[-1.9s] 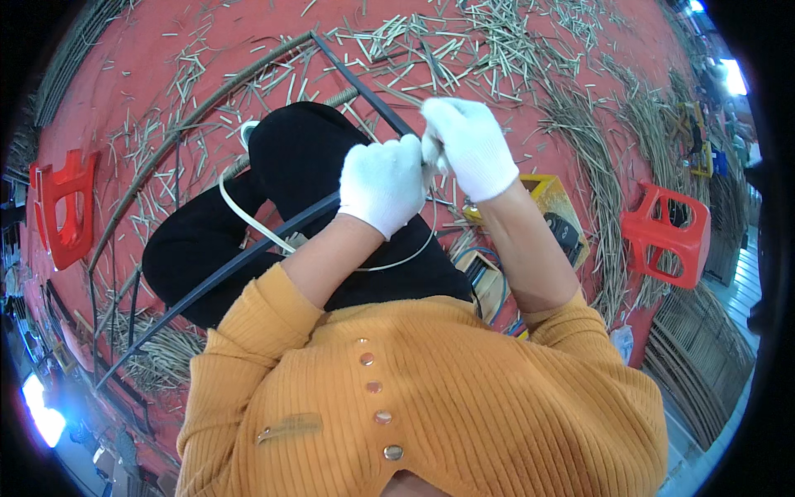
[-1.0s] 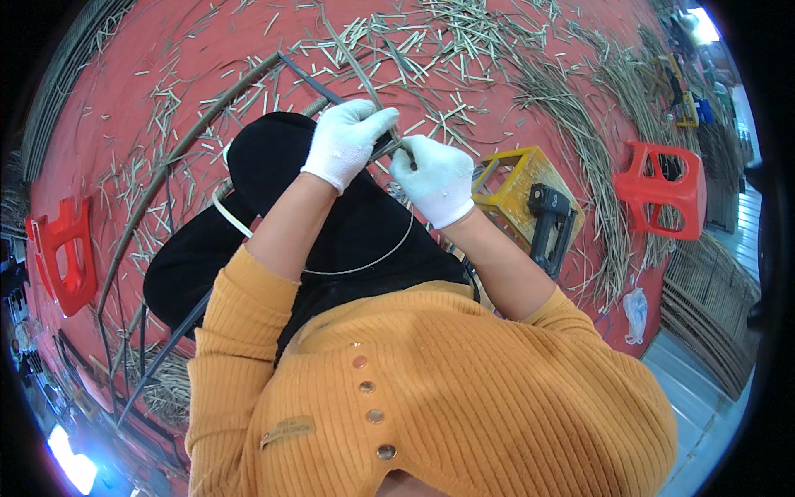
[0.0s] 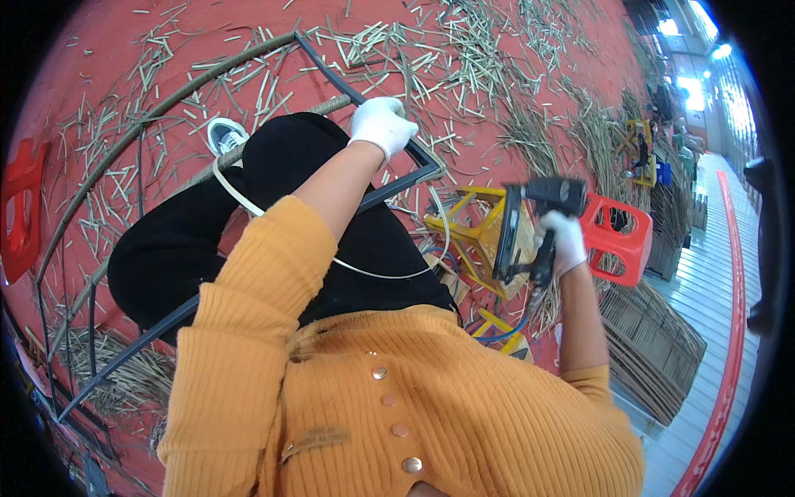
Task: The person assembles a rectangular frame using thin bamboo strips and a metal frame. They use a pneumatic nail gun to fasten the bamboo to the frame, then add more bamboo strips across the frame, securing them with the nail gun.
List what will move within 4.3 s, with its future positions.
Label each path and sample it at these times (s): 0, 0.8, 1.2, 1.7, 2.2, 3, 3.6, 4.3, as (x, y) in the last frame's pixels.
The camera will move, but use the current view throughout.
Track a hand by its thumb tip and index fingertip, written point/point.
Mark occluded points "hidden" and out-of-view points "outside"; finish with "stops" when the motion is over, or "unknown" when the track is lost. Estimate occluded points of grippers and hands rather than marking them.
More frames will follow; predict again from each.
dark metal frame: (205, 199) (210, 207) (208, 208) (209, 211) (206, 197) (284, 170) (298, 147) (258, 152)
black pneumatic nail gun: (539, 221) (480, 118) (477, 118) (460, 108) (521, 140) (522, 247) stops
metal scissors: hidden hidden hidden hidden hidden (388, 205) (392, 208) (448, 134)
thin bamboo strip: (405, 93) (399, 95) (400, 93) (401, 93) (403, 94) (373, 101) (377, 100) (382, 92)
left hand: (410, 130)/(401, 128) (408, 133)/(401, 127) (413, 133)/(402, 127) (403, 128)/(404, 123) (405, 130)/(394, 125) (376, 102)/(377, 112) (385, 101)/(383, 114) (388, 84)/(389, 106)
right hand: (542, 223)/(542, 220) (496, 126)/(502, 125) (491, 128)/(497, 127) (471, 112)/(475, 112) (520, 150)/(522, 151) (413, 226)/(410, 221) (390, 218)/(396, 221) (456, 143)/(445, 128)

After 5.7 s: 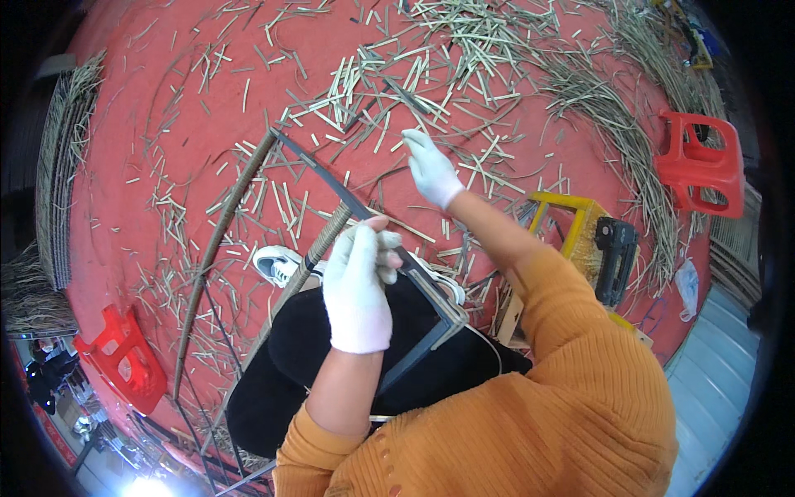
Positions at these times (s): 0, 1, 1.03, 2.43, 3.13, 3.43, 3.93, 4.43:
dark metal frame: (280, 304) (278, 400) (278, 400) (280, 371) (278, 392) (283, 403) (287, 391) (292, 400)
black pneumatic nail gun: (614, 255) (613, 242) (614, 240) (410, 450) (634, 272) (616, 270) (613, 417) (613, 417)
thin bamboo strip: hidden (334, 284) (332, 281) (353, 224) (361, 250) (365, 262) (372, 282) (419, 248)
left hand: (361, 228)/(379, 220) (395, 290)/(397, 280) (402, 289)/(405, 278) (434, 267)/(435, 258) (429, 312)/(415, 302) (443, 322)/(431, 312) (437, 311)/(424, 296) (452, 313)/(439, 300)
right hand: (413, 158)/(406, 141) (596, 256)/(620, 237) (599, 251)/(623, 232) (503, 342)/(511, 316) (634, 262)/(630, 239) (610, 257)/(621, 232) (465, 322)/(458, 320) (452, 192)/(415, 205)

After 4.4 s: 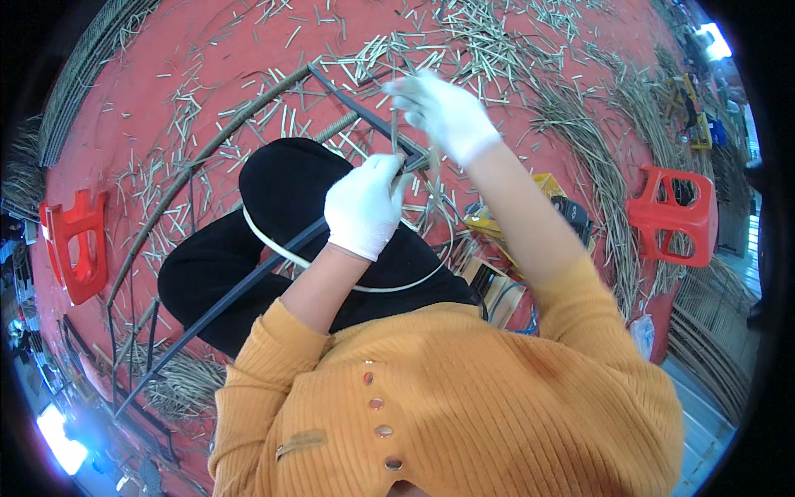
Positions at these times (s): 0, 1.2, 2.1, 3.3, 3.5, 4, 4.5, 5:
black pneumatic nail gun: (574, 221) (574, 221) (574, 221) (569, 230) (568, 235) (568, 235) (571, 227) (534, 145)
thin bamboo strip: (395, 124) (415, 182) (419, 183) (391, 83) (386, 81) (396, 85) (404, 99) (434, 91)
left hand: (408, 179)/(400, 163) (414, 172)/(408, 171) (422, 166)/(413, 174) (399, 133)/(400, 139) (398, 134)/(398, 139) (410, 128)/(405, 137) (416, 132)/(413, 140) (432, 126)/(429, 129)
right hand: (429, 84)/(401, 93) (423, 183)/(418, 182) (426, 188)/(415, 189) (557, 244)/(570, 233) (480, 225)/(482, 195) (488, 214)/(488, 187) (558, 250)/(582, 238) (555, 156)/(554, 156)

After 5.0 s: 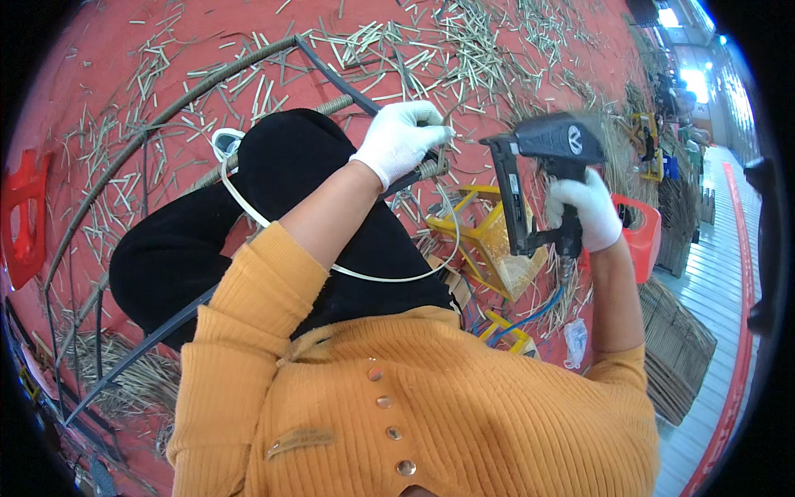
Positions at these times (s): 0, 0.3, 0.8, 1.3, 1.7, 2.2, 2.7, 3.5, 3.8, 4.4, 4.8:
dark metal frame: (205, 199) (208, 199) (216, 200) (214, 204) (209, 192) (196, 202) (194, 196) (202, 196) (197, 191) (178, 206) (178, 206)
black pneumatic nail gun: (544, 176) (524, 147) (500, 130) (485, 121) (553, 169) (531, 234) (532, 245) stops
metal scissors: (403, 196) (403, 196) (403, 196) (403, 196) (403, 196) (403, 196) (403, 196) (472, 156) (454, 151) (475, 134) hidden
thin bamboo strip: (457, 102) (472, 85) hidden hidden hidden hidden (395, 71) (406, 56) (413, 54) (352, 5) (93, 388)
left hand: (447, 134)/(441, 136) (440, 136)/(430, 138) (424, 140)/(417, 139) (416, 141)/(416, 138) (418, 138)/(408, 136) (406, 129)/(397, 135) (411, 136)/(402, 146) (420, 118)/(413, 133) (426, 121)/(417, 135) (381, 97)/(382, 108) (98, 362)/(99, 355)
right hand: (555, 188)/(553, 187) (547, 178)/(535, 168) (523, 146)/(531, 153) (513, 134)/(514, 137) (560, 183)/(564, 192) (516, 251)/(535, 234) (378, 213)/(384, 213) (493, 170)/(481, 145) (487, 158)/(466, 138) (487, 155)/(480, 128) (365, 311)/(330, 310)

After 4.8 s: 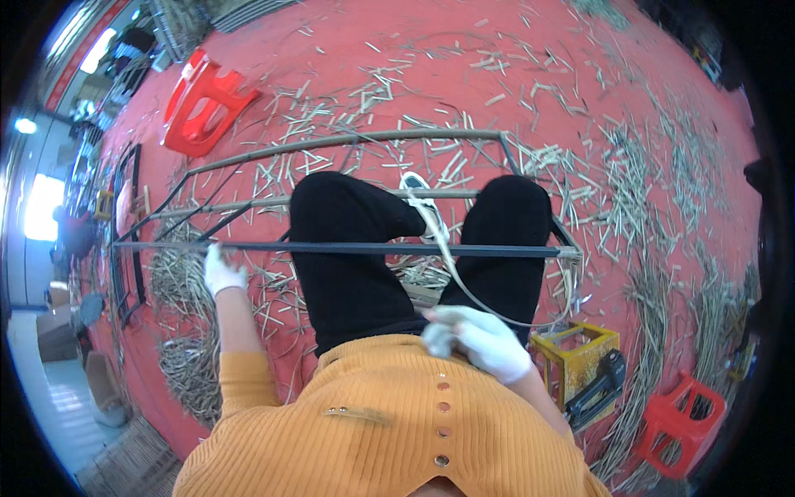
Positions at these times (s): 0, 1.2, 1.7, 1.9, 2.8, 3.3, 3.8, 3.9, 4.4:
dark metal frame: (335, 203) (337, 146) (353, 117) (351, 125) (390, 104) (456, 96) (428, 114) (431, 125) (431, 125)
thin bamboo strip: hidden hidden hidden hidden hidden (385, 147) (394, 227) (423, 208) (441, 256)
left hand: (209, 239)/(214, 237) (207, 229)/(209, 238) (320, 174)/(329, 178) (274, 199)/(284, 199) (270, 269)/(276, 272) (383, 179)/(394, 189) (404, 253)/(412, 260) (436, 283)/(446, 283) (485, 325)/(509, 313)
right hand: (462, 328)/(434, 321) (474, 2)/(469, 11) (307, 243)/(305, 251) (332, 226)/(329, 240) (395, 282)/(389, 281) (653, 208)/(629, 184) (587, 251)/(588, 235) (546, 286)/(550, 273) (518, 328)/(524, 331)

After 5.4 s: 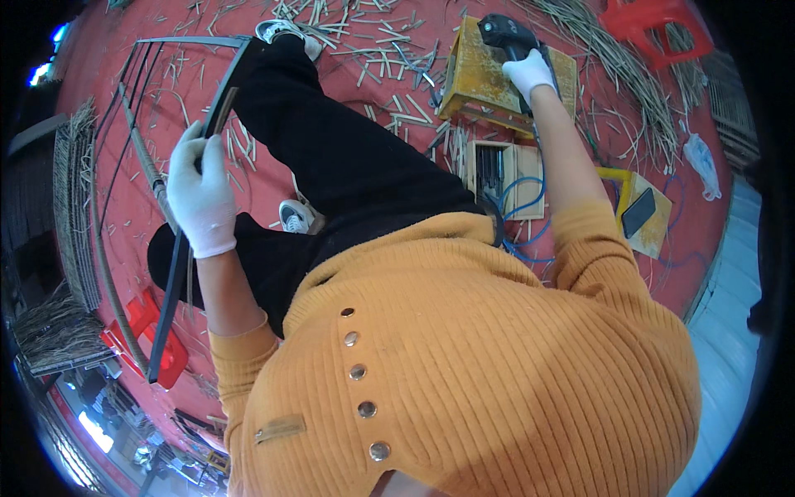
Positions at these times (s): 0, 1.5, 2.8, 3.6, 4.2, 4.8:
dark metal frame: (159, 168) (161, 180) (173, 167) (178, 151) stops
black pneumatic nail gun: (515, 52) (319, 104) (281, 170) (263, 186) (263, 184) (255, 211)
thin bamboo strip: (199, 174) (219, 209) (201, 203) (203, 181) stops
left hand: (213, 139)/(212, 142) (246, 104)/(239, 117) (209, 206)/(206, 216) (209, 183)/(204, 198) stops
right hand: (504, 62)/(522, 57) (338, 137)/(323, 84) (327, 178)/(286, 129) (308, 186)/(265, 146) (304, 184)/(269, 147) (296, 198)/(261, 170)

